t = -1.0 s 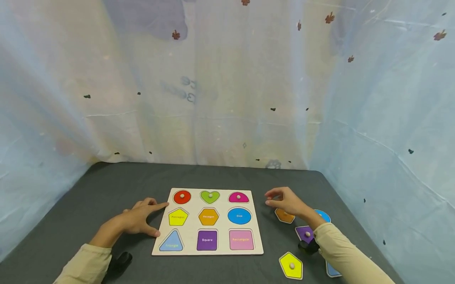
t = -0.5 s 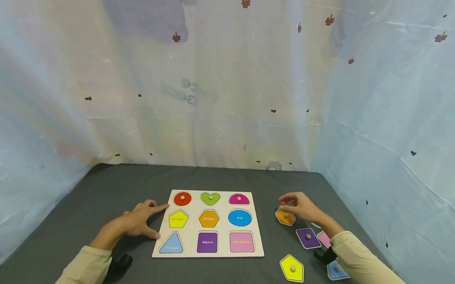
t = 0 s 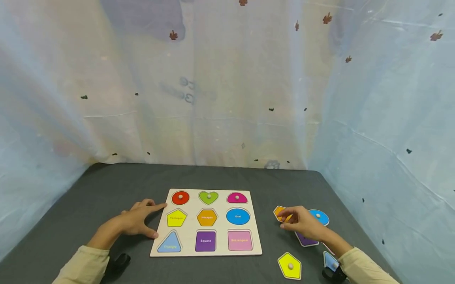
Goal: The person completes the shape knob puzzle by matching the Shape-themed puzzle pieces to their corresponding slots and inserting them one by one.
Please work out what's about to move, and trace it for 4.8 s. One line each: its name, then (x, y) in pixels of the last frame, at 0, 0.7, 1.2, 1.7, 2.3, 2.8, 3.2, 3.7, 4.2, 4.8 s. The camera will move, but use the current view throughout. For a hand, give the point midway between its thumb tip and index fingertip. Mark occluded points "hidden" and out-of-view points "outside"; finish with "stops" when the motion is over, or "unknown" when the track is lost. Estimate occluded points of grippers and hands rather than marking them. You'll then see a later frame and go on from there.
yellow pentagon puzzle piece: (290, 266) (290, 266) (289, 266) (271, 247) (243, 228) (227, 218) (219, 213) (212, 214) (203, 213) (194, 212)
right hand: (277, 223) (289, 269) (288, 268) (268, 248) (240, 230) (224, 220) (215, 214) (209, 216) (199, 215) (188, 214)

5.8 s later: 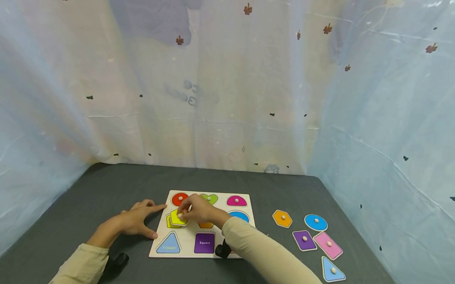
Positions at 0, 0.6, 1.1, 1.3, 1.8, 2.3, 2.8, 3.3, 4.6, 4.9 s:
right hand: (175, 218) (171, 220) (171, 221) (171, 222) (171, 222) (171, 221) (172, 222) (184, 213) (246, 207) (254, 208)

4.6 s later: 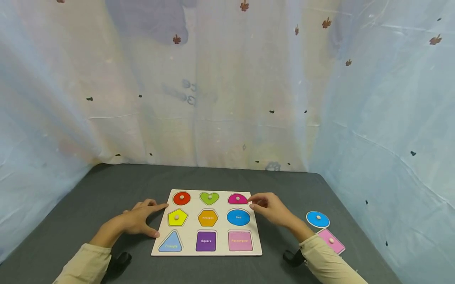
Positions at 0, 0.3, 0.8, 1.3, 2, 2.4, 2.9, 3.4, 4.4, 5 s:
orange hexagon puzzle piece: (283, 216) (283, 216) (283, 216) (283, 216) (284, 216) (284, 216) (281, 212) (272, 208) (259, 207) (248, 208)
right hand: (246, 205) (254, 206) (270, 206) (279, 209) (281, 216) (281, 216) (279, 212) (271, 207) (256, 208) (246, 208)

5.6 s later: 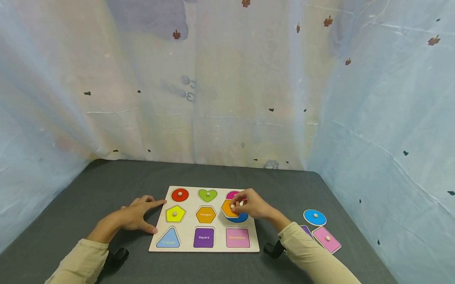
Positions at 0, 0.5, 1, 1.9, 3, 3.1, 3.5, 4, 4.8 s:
orange hexagon puzzle piece: (231, 208) (213, 210) (204, 214) stops
right hand: (228, 209) (211, 211) (202, 214) (201, 216) (226, 208) (232, 209) (254, 206) (279, 203) (308, 209)

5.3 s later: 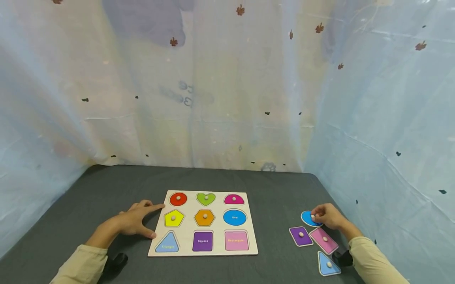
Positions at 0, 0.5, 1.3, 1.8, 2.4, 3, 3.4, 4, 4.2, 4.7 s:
blue oval puzzle piece: (312, 219) (312, 219) (312, 218) (306, 211) (295, 208) (284, 206) (276, 205) (264, 206) (260, 206) (247, 209)
right hand: (310, 219) (310, 220) (310, 219) (305, 211) (294, 208) (283, 206) (275, 205) (262, 206) (258, 206) (245, 209)

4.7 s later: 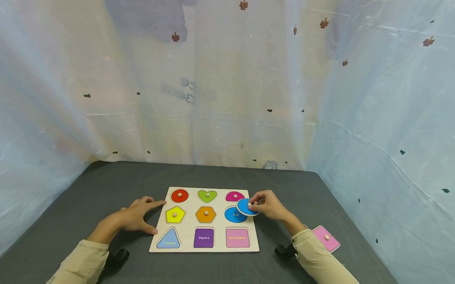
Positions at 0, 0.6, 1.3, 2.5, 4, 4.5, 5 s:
blue oval puzzle piece: (248, 207) (236, 212) stops
right hand: (246, 207) (235, 212) (234, 214) (233, 215) (298, 224) (324, 249) (329, 267)

